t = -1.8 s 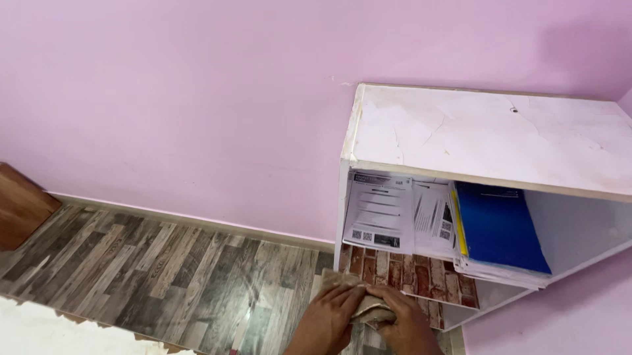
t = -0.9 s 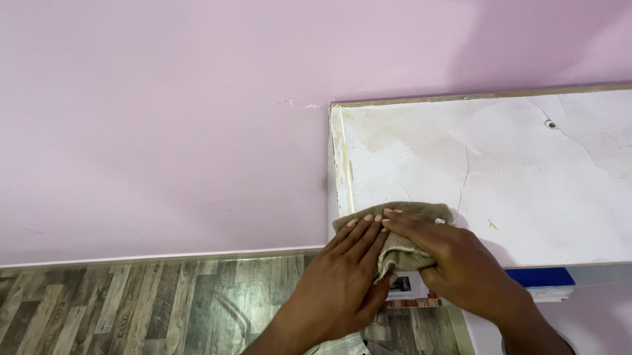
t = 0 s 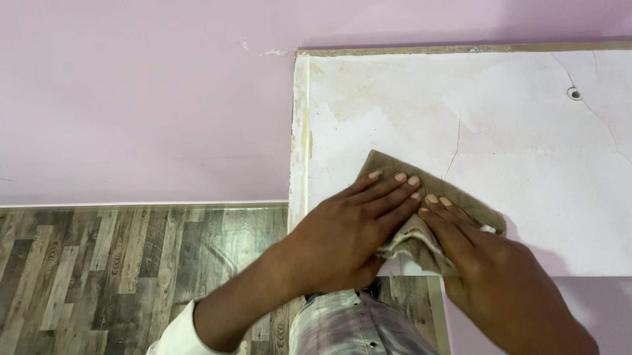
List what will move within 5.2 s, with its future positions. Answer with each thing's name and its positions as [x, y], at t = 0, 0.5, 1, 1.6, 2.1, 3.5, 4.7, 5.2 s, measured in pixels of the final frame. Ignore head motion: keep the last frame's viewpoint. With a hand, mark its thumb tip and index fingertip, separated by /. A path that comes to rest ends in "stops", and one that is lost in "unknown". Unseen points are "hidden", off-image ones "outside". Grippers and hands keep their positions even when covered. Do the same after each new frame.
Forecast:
olive-brown cleaning cloth: [420, 210] [398, 191] [394, 180] [377, 216] [426, 220] [406, 201] [378, 70] [345, 91]
left hand: [389, 255]/[417, 197] [376, 230]/[392, 171] [371, 219]/[389, 169] [338, 265]/[370, 206] [385, 264]/[421, 206] [375, 241]/[404, 191] [369, 102]/[390, 66] [331, 129]/[345, 83]
right hand: [445, 270]/[435, 214] [425, 245]/[404, 190] [420, 220]/[401, 177] [401, 262]/[385, 221] [439, 268]/[419, 219] [434, 233]/[420, 190] [412, 104]/[402, 97] [362, 120]/[365, 129]

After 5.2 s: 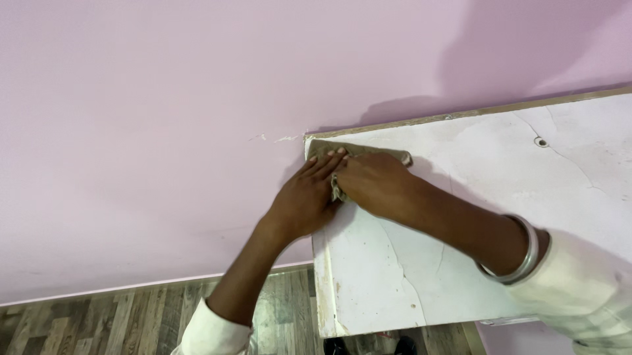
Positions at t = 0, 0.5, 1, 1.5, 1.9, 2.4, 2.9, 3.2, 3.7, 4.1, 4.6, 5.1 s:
olive-brown cleaning cloth: [348, 166] [395, 185] [454, 142] [432, 191] [520, 144] [487, 221] [539, 276] [451, 300] [495, 242] [428, 201] [440, 241] [473, 129]
left hand: [341, 198]/[347, 159] [381, 220]/[394, 174] [457, 176]/[457, 134] [429, 227]/[435, 194] [520, 175]/[526, 136] [465, 258]/[492, 217] [497, 318]/[549, 270] [429, 343]/[455, 291] [459, 268]/[498, 231] [407, 228]/[430, 193] [405, 274]/[445, 229] [461, 152]/[480, 122]
right hand: [366, 187]/[370, 194] [414, 215]/[405, 196] [495, 171]/[487, 173] [472, 227]/[467, 232] [559, 179]/[543, 174] [505, 267]/[498, 242] [558, 338]/[562, 287] outside/[464, 307] [516, 297]/[509, 259] [447, 231]/[444, 225] [469, 279]/[450, 236] [511, 156]/[495, 157]

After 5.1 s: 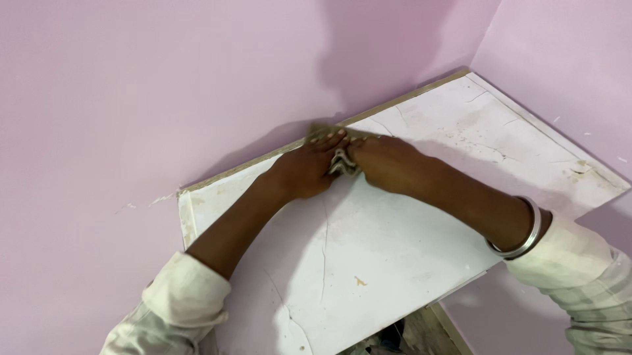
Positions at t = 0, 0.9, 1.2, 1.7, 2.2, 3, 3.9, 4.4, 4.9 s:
olive-brown cleaning cloth: [342, 146] [394, 120] [425, 133] [442, 98] [440, 119] [480, 167] [527, 160] [517, 211] [581, 174]
left hand: [338, 170]/[347, 137] [385, 135]/[392, 108] [413, 156]/[426, 125] [430, 115]/[434, 91] [431, 143]/[443, 121] [461, 184]/[483, 158] [499, 179]/[524, 155] [476, 224]/[523, 201] [550, 196]/[574, 175]
right hand: [377, 164]/[367, 166] [426, 141]/[412, 136] [457, 162]/[452, 167] [474, 118]/[463, 115] [480, 141]/[473, 144] [523, 206]/[500, 193] [546, 209]/[532, 194] [534, 252]/[536, 217] [585, 219]/[584, 187]

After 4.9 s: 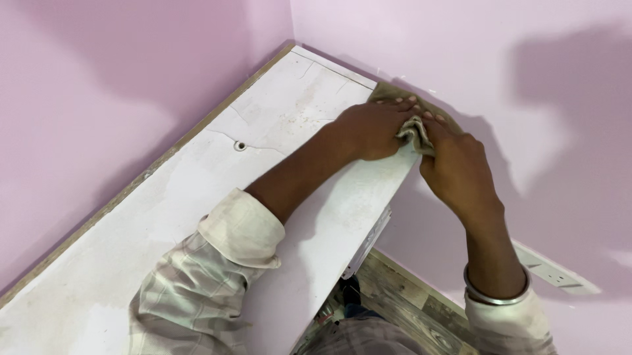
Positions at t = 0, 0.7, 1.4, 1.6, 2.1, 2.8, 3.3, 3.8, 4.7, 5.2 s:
olive-brown cleaning cloth: [415, 117] [329, 140] [241, 209] [274, 192] outside outside outside [161, 338] outside [79, 251]
left hand: [401, 145]/[413, 118] [329, 171]/[329, 130] [238, 247]/[241, 202] [282, 220]/[284, 177] outside/[161, 334] outside outside/[226, 347] outside/[154, 320] outside [97, 272]/[96, 227]
right hand: [429, 158]/[420, 129] [361, 176]/[337, 152] [285, 248]/[279, 229] [306, 230]/[287, 198] outside outside outside/[258, 343] outside/[173, 329] outside [134, 255]/[133, 258]

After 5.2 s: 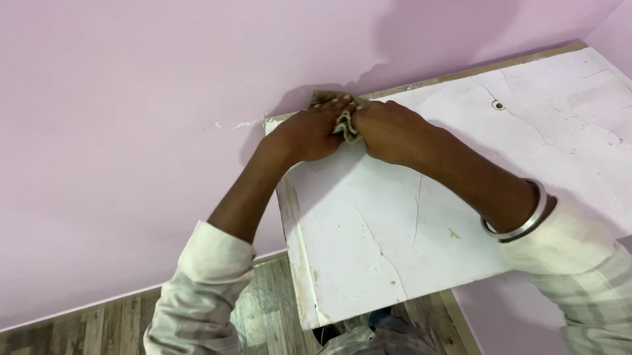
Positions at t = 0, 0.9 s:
olive-brown cleaning cloth: [343, 112] [463, 115]
left hand: [341, 134]/[354, 103] [458, 143]/[470, 109]
right hand: [377, 137]/[370, 139] [489, 152]/[487, 155]

